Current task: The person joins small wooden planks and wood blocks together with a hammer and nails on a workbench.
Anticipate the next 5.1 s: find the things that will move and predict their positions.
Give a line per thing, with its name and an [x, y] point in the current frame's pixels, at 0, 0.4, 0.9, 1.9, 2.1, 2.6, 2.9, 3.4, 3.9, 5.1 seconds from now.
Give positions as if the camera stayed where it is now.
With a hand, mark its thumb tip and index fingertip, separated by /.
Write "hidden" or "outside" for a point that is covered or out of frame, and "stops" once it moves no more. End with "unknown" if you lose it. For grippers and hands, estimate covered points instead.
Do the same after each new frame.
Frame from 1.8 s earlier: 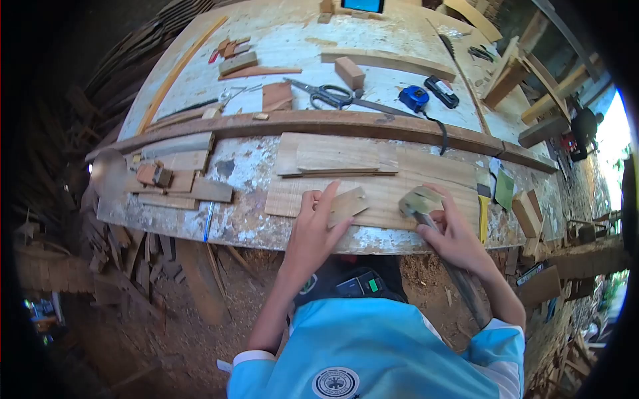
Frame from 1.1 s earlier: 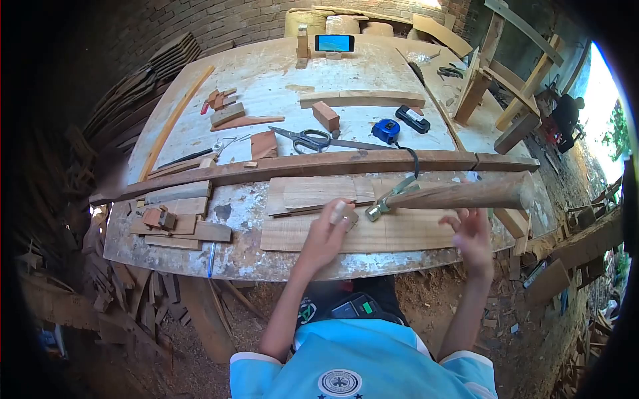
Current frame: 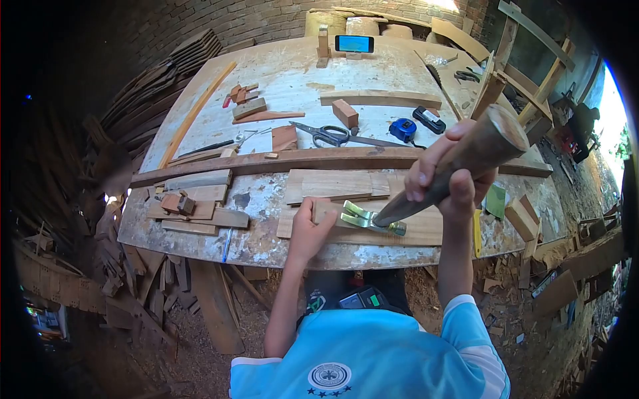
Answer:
claw hammer with wooden handle: [429, 185] [432, 170] [440, 168] [446, 186] [447, 187] [443, 193] [462, 218] [458, 219] [461, 236] [445, 241]
small flat wood block: [330, 213] [348, 218] [360, 223] [376, 208] [370, 216] [365, 215] [365, 215] [366, 215] [351, 214] [331, 251]
left hand: [335, 212]/[328, 204] [353, 224]/[343, 210] [369, 230]/[352, 212] [377, 217]/[377, 207] [366, 214]/[366, 205] [230, 136]/[228, 139] [259, 137]/[258, 125] [351, 233]/[350, 215] [332, 205]/[337, 216] [333, 263]/[319, 241]
right hand: [457, 173]/[441, 122] [466, 112]/[465, 102] [479, 104]/[480, 102] [507, 129]/[507, 129] [509, 138]/[512, 137] [500, 171]/[510, 169] [532, 218]/[536, 222] [533, 227]/[534, 231] [492, 278]/[503, 258] [434, 252]/[446, 227]

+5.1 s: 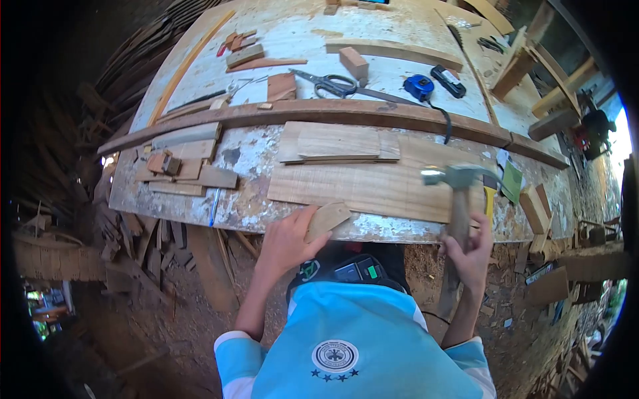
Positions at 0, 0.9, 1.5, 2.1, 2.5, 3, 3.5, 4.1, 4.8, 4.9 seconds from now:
claw hammer with wooden handle: [458, 224] [410, 215] [463, 223] [490, 245] [505, 229] [494, 175] [464, 181] [494, 160] [498, 187] [500, 186]
small flat wood block: [327, 219] [335, 220] [338, 214] [358, 187] [348, 193] [360, 193] [352, 192] [377, 188] [391, 213] [390, 213]
left hand: [329, 234]/[314, 207] [338, 235]/[318, 213] [337, 223]/[330, 208] [360, 204]/[360, 180] [342, 209]/[333, 184] [354, 210]/[353, 180] [353, 208]/[348, 178] [382, 206]/[364, 186] [396, 233]/[380, 222] [396, 233]/[381, 223]
right hand: [444, 235]/[461, 207] [379, 218]/[380, 204] [444, 166]/[441, 157] [536, 255]/[503, 214] [504, 219]/[516, 208] [486, 190]/[462, 151] [422, 216]/[416, 177] [545, 83]/[572, 87] [575, 149]/[590, 132] [575, 150]/[589, 134]

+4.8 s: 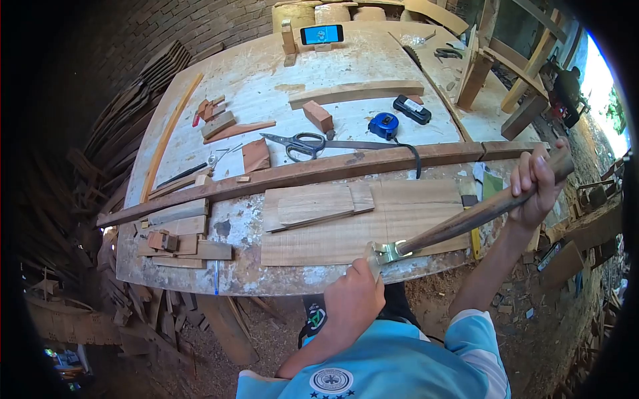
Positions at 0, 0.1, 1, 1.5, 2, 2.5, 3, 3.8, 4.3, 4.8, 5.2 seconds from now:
claw hammer with wooden handle: [464, 221] [466, 220] [465, 224] [453, 210] [436, 216] [416, 199] [443, 227] [467, 222] [453, 225] [443, 218] [443, 218]
small flat wood block: [372, 262] [372, 263] [374, 247] [347, 233] [347, 233] [347, 233] [347, 233] [347, 233] [347, 233] [347, 233] [346, 247]
layered slotted wooden plank assembly: [319, 206] [319, 206] [319, 206] [319, 206] [319, 206] [325, 204] [300, 192] [291, 197] [301, 212] [293, 228] [302, 237]
left hand: [380, 280]/[362, 274] [379, 279]/[363, 275] [368, 253]/[366, 223] [326, 229]/[327, 223] [209, 160]/[205, 161] [319, 225]/[310, 187] [293, 214]/[295, 187] [292, 239]/[263, 199] [293, 243]/[290, 206] [287, 243]/[289, 225] [297, 251]/[290, 226]
right hand: [539, 160]/[554, 132] [539, 160]/[553, 133] [549, 168]/[555, 157] [523, 134]/[534, 118] [505, 153]/[534, 124] [453, 127]/[496, 95] [501, 159]/[545, 145] [542, 230]/[538, 229] [507, 246]/[493, 246] [425, 241]/[429, 239] [361, 257]/[356, 243]

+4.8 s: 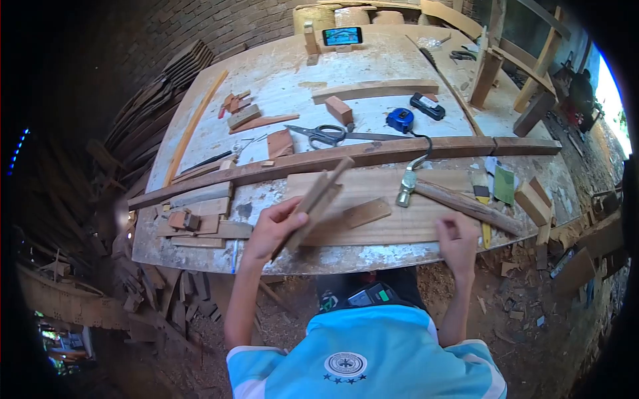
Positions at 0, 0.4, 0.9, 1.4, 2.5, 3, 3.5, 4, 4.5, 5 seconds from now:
small flat wood block: [366, 212] [363, 226] [384, 229] [334, 217] [322, 209] [342, 201] [426, 208] [421, 188] [395, 196] [367, 194]
layered slotted wooden plank assembly: [313, 204] [322, 216] [331, 218] [342, 214] [342, 214] [342, 214] [333, 213] [341, 205] [336, 211] [318, 211]
left hand: [307, 214]/[309, 200] [316, 225]/[311, 204] [325, 215]/[322, 202] [327, 231]/[327, 203] [321, 218]/[321, 203] [336, 212]/[339, 192] [345, 223]/[341, 196] [350, 223]/[346, 196] [351, 236]/[346, 203] [337, 225]/[327, 203]
right hand: [438, 222]/[441, 221] [376, 236]/[372, 222] [397, 231]/[393, 219] [402, 196]/[404, 174] [420, 189]/[428, 181] [422, 192]/[431, 175] [433, 208]/[439, 194] [430, 195]/[442, 172] [402, 193]/[406, 181] [372, 195]/[377, 186]

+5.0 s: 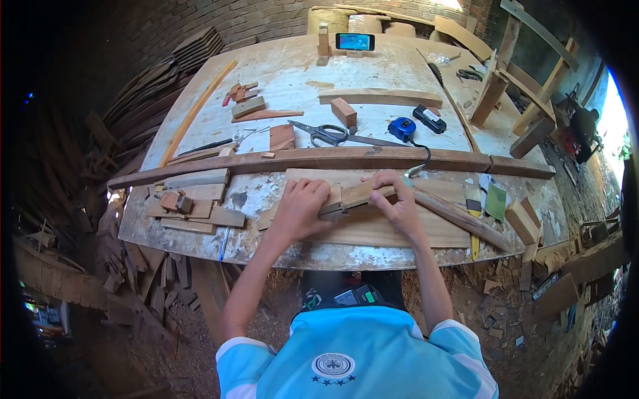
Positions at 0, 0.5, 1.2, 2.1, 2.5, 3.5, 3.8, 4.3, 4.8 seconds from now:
claw hammer with wooden handle: [451, 211] [451, 211] [451, 211] [446, 209] [454, 214] [459, 230] [427, 229] [476, 229] [479, 235]
small flat wood block: [365, 194] [351, 203] [346, 201] [357, 199] [360, 198] [359, 198] [363, 201] stops
layered slotted wooden plank assembly: [315, 205] [301, 208] [299, 207] [302, 208] [307, 207] stops
left hand: [332, 222]/[325, 198] [334, 219]/[322, 186] [336, 218]/[330, 184] [341, 215]/[337, 190] [344, 212]/[342, 189] [343, 211]/[336, 189] [348, 214]/[342, 191] [352, 218]/[348, 190] [351, 217]/[347, 192]
right hand: [371, 195]/[376, 187] [351, 216]/[346, 191] [343, 216]/[339, 191] [436, 215]/[445, 198] [459, 202]/[449, 211] [452, 225]/[455, 218] [418, 236]/[417, 225] [474, 226]/[474, 220] [475, 230]/[475, 222]

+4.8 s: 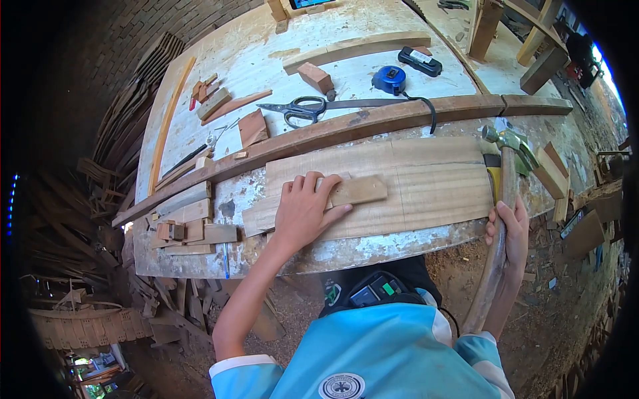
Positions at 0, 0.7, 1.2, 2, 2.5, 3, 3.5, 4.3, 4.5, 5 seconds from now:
claw hammer with wooden handle: [506, 209] [437, 231] [438, 230] [587, 200] hidden hidden hidden hidden hidden [424, 174]
small flat wood block: [358, 191] [355, 186] [353, 186] [264, 120] [285, 113] [289, 122] [294, 115] [336, 110] [317, 114] [341, 125]
layered slotted wooden plank assembly: [296, 207] [295, 209] [290, 212] [297, 182] [305, 186] [306, 189] [305, 189] [335, 164] [320, 165] [338, 175]
left hand: [347, 209]/[335, 179] [343, 206]/[330, 179] [343, 207]/[325, 179] [311, 156]/[280, 115] [324, 131]/[300, 113] [316, 144]/[303, 120] [318, 139]/[303, 112] [344, 141]/[325, 99] [330, 145]/[314, 105] [347, 155]/[332, 113]
right hand: [500, 202]/[499, 190] [432, 238]/[431, 217] [429, 239]/[427, 210] [560, 198]/[557, 88] unknown

